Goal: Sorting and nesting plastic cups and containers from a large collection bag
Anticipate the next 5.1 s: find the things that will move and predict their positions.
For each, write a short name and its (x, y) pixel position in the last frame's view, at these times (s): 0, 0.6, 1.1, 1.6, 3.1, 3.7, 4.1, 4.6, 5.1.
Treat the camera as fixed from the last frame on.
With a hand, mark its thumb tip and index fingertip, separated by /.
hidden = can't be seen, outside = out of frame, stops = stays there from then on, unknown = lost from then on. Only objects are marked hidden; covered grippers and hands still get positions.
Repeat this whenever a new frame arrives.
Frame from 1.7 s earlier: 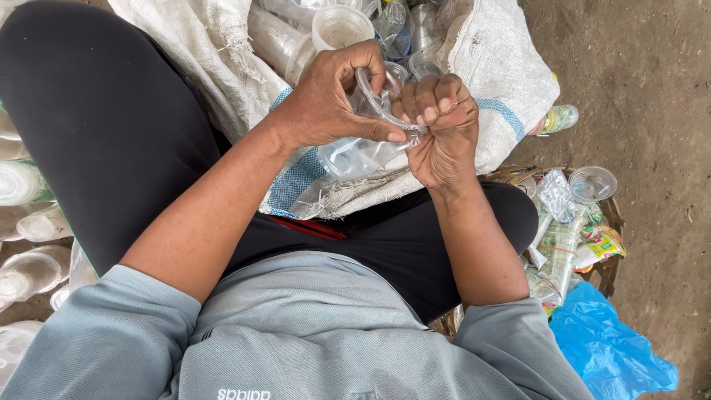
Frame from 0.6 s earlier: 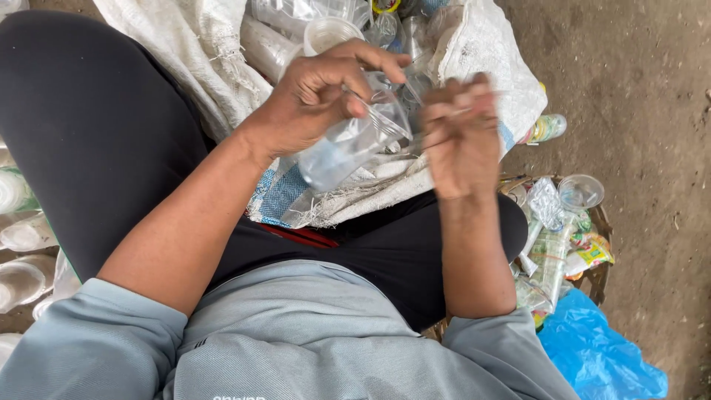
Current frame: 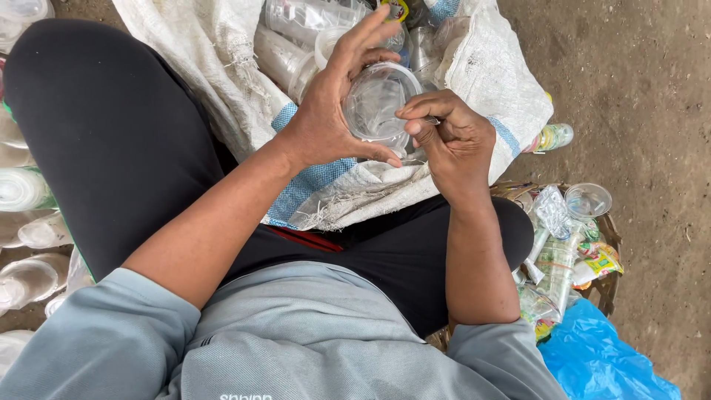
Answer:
clear plastic cup: (380, 107) (388, 106) (388, 123) (383, 113) (388, 103) (392, 107) (399, 109) (408, 102) (449, 103)
left hand: (403, 165)/(382, 25) (390, 117)/(410, 67) (409, 143)/(419, 90) (374, 122)/(392, 80) (400, 140)/(402, 56) (396, 136)/(406, 48) (374, 134)/(400, 60) (374, 126)/(392, 61) (351, 76)/(353, 21)
right hand: (406, 121)/(411, 117) (400, 106)/(407, 97) (385, 123)/(395, 117) (367, 133)/(377, 130) (468, 94)/(472, 93) (412, 104)/(419, 100) (420, 99)/(428, 98) (450, 96)/(453, 89) (474, 96)/(484, 97)

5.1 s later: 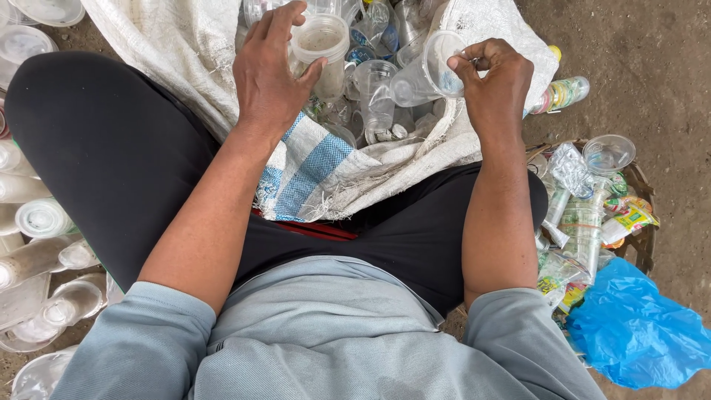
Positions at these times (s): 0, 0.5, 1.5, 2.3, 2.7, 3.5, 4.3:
clear plastic cup: (428, 73) (433, 80) (468, 43) (482, 33) (447, 84) hidden hidden
clear plastic cup: (377, 98) (377, 98) (416, 82) (394, 58) (406, 53) (412, 76) (371, 100)
stack of translucent plastic cups: (321, 50) (320, 50) (309, 39) stops
left hand: (319, 64)/(304, 6) (324, 70)/(309, 60) (371, 115)/(361, 42) (378, 84)/(374, 30) (381, 95)/(380, 34) (404, 110)/(393, 15) (386, 129)/(407, 47)
right hand: (453, 60)/(464, 60) (454, 66)/(464, 64) (500, 35)/(509, 33) (505, 37)/(513, 34) (480, 66)/(483, 66) (415, 59)/(416, 60) (410, 113)/(392, 112)

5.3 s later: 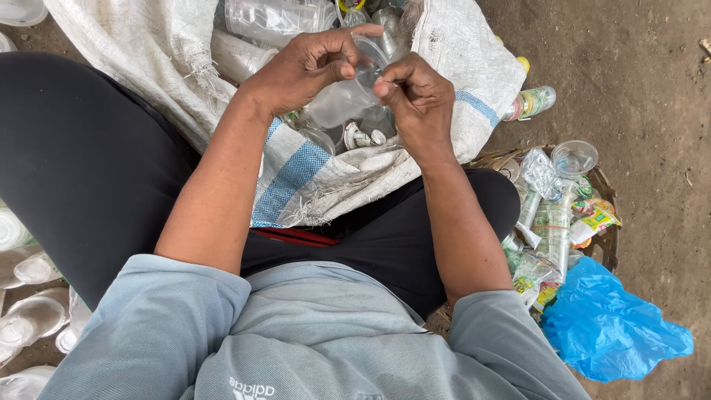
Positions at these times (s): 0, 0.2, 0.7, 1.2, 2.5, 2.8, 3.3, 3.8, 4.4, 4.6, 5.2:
clear plastic cup: (349, 89) (360, 79) (349, 85) (346, 85) (364, 106) (362, 106) (376, 110) (368, 100) (373, 106) (375, 111) (366, 94)
scraps of clear plastic film: hidden hidden (413, 104) (455, 94) hidden hidden hidden hidden hidden hidden hidden
left hand: (358, 77)/(352, 76) (342, 63)/(335, 60) (380, 107)/(338, 52) (361, 140)/(385, 8) (386, 141)/(400, 52) (390, 144)/(402, 52) (392, 144)/(400, 80) (397, 139)/(399, 52) (399, 140)/(408, 60) (385, 146)/(405, 49) (400, 105)/(402, 72)
right hand: (375, 84)/(385, 89) (420, 80)/(422, 76) (425, 91)/(430, 91) (477, 77)/(474, 66) (383, 80)/(382, 71) (374, 80)/(380, 72) (379, 76)/(386, 84) (375, 83)/(380, 77) (382, 76)/(385, 81) (384, 77)/(389, 82) (389, 84)/(387, 83)

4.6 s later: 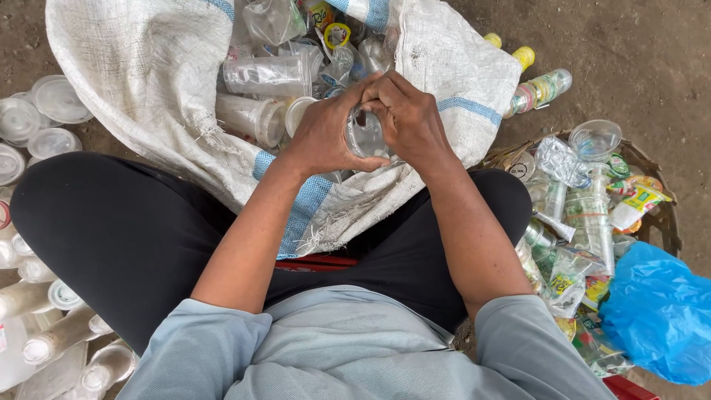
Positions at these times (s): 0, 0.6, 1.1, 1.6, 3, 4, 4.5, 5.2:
clear plastic cup: (363, 133) (349, 120) (361, 125) (320, 81) (339, 123) (320, 84) (356, 154) (356, 154)
scraps of clear plastic film: hidden hidden hidden hidden hidden (426, 76) (401, 95) (370, 102)
left hand: (382, 163)/(376, 72) (387, 122)/(371, 95) (375, 116)/(366, 80) (372, 111)/(311, 34) (373, 171)/(392, 73) (348, 122)/(316, 40) (387, 132)/(359, 60) (370, 108)/(367, 98)
right hand: (363, 101)/(368, 105) (363, 108)/(362, 107) (358, 110)/(365, 112) (391, 78)/(397, 82) (363, 127)/(362, 125) (424, 65)/(423, 63) (399, 80)/(398, 79) (374, 75)/(363, 78)

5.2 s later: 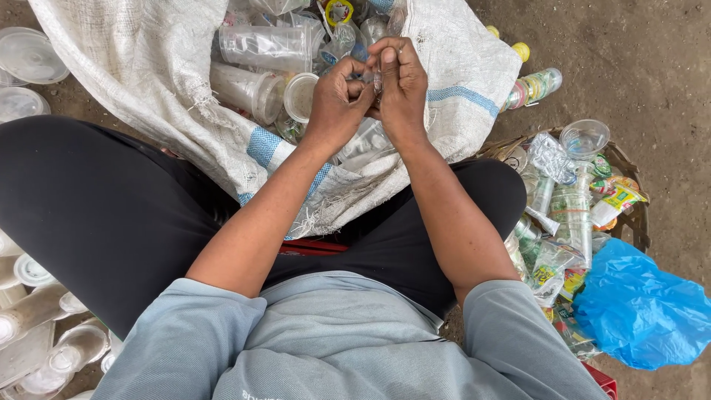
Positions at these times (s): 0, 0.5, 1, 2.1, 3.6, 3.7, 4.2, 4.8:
scraps of clear plastic film: (377, 81) (370, 77) (352, 73) (351, 68) (359, 71) (364, 72) (76, 184) hidden
left hand: (375, 88)/(372, 76) (374, 82)/(381, 58) (350, 68)/(351, 58) (347, 59)/(344, 53) (357, 66)/(345, 67) (360, 68)/(348, 68) (95, 186)/(82, 197) (183, 290)/(185, 284)
right hand: (384, 52)/(371, 54) (372, 52)/(364, 49) (351, 71)/(344, 58) (351, 75)/(354, 23) (361, 65)/(334, 55) (377, 63)/(340, 51) (372, 50)/(367, 35) (400, 72)/(399, 50)

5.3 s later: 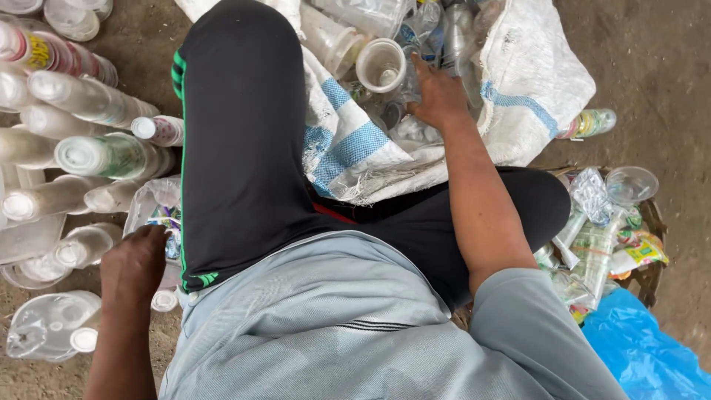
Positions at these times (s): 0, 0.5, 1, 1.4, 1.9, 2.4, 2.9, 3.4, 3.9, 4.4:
clear plastic cup: hidden (409, 71) (463, 52) (493, 43) (431, 53) (408, 52) (362, 29) (386, 20) (394, 32) (391, 43)
clear plastic cup: (417, 131) (417, 131) (422, 114) (421, 83) (420, 63) (400, 55) (361, 35) (391, 25) (402, 35) (401, 46)
stack of translucent plastic cups: (381, 69) (381, 69) (381, 69) (381, 69) (381, 69) (376, 72) (372, 74) (403, 51) (418, 56) (425, 63)
left hand: (162, 236)/(161, 231) (271, 70)/(251, 33) (411, 142)/(409, 82) (421, 118)/(411, 64) (434, 86)/(423, 39) (413, 91)/(404, 17) (373, 10)/outside (380, 15)/(353, 13) (388, 24)/outside (395, 29)/outside
right hand: (411, 109)/(416, 53) (417, 93)/(424, 49) (450, 55)/(503, 10) (499, 31)/(536, 15) (473, 43)/(450, 14) (450, 50)/(419, 29) (374, 102)/(380, 79) (394, 74)/(437, 11) (392, 80)/(437, 8) (408, 101)/(437, 20)

